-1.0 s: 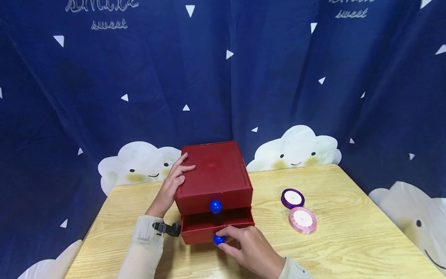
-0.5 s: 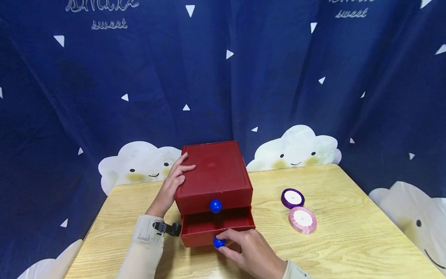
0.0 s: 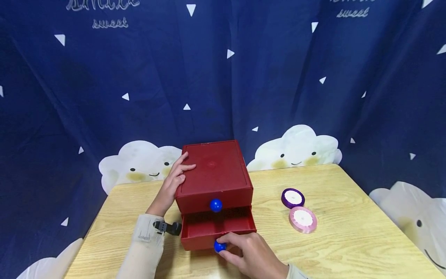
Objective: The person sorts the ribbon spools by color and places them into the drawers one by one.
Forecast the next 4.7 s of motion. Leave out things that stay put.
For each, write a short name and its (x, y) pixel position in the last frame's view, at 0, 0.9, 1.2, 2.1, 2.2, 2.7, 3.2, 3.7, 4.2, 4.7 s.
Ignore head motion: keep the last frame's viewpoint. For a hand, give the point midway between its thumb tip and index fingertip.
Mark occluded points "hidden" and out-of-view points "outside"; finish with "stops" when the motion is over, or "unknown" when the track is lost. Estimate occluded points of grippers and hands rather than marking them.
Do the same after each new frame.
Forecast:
red middle drawer with blue knob: (218, 232) (218, 235) (218, 235) (217, 236) (217, 236) (217, 240) (218, 244) stops
right hand: (219, 248) (221, 254) (220, 254) (218, 255) (218, 257) (218, 263) (218, 273) outside outside outside

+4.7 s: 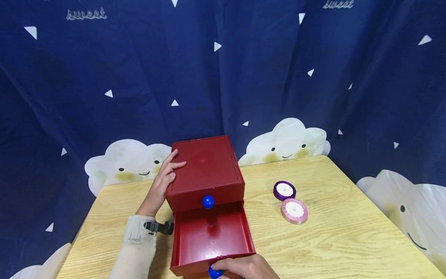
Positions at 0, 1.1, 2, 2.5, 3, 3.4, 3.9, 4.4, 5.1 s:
right hand: (216, 277) (231, 270) (266, 234) (278, 219) (286, 214) (288, 213) stops

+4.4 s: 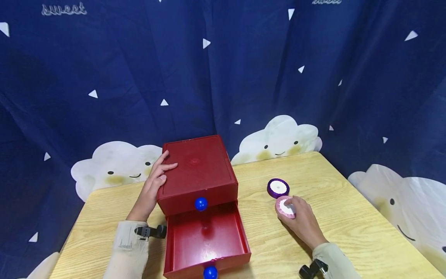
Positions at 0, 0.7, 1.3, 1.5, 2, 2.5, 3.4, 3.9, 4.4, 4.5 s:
pink ribbon spool: (287, 208) (287, 208) (286, 210) (285, 210) (280, 209) (277, 210) (265, 215) (250, 220) (236, 224) (231, 226)
right hand: (284, 209) (285, 211) (283, 213) (283, 213) (279, 215) (277, 216) (266, 223) (251, 228) (238, 234) (234, 236)

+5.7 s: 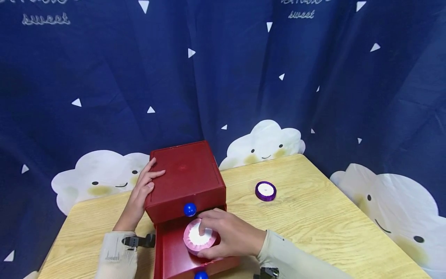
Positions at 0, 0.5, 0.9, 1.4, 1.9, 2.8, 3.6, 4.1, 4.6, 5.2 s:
pink ribbon spool: (200, 236) (198, 236) (198, 238) (198, 238) (197, 239) (195, 240) (187, 228) stops
right hand: (202, 246) (198, 246) (200, 247) (201, 248) (201, 250) (200, 246) outside outside outside (197, 275)

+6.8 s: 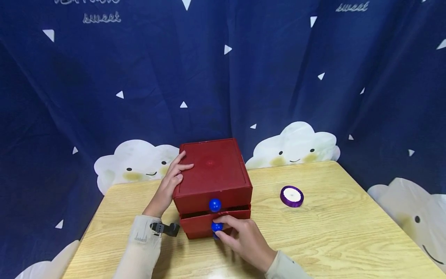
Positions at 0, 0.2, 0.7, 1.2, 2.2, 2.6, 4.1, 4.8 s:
red bottom drawer with blue knob: (213, 234) (213, 234) (213, 234) (213, 234) (215, 230) (216, 231) (218, 242) (219, 245)
right hand: (217, 229) (217, 227) (218, 223) (220, 224) (217, 236) (218, 237) (219, 257) (220, 265)

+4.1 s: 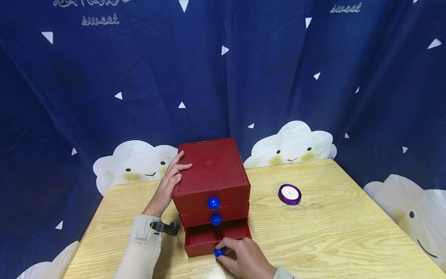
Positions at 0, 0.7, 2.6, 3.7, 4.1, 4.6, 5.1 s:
red bottom drawer with blue knob: (217, 239) (218, 243) (221, 253) stops
right hand: (218, 255) (219, 263) outside (282, 196) (285, 193) stops

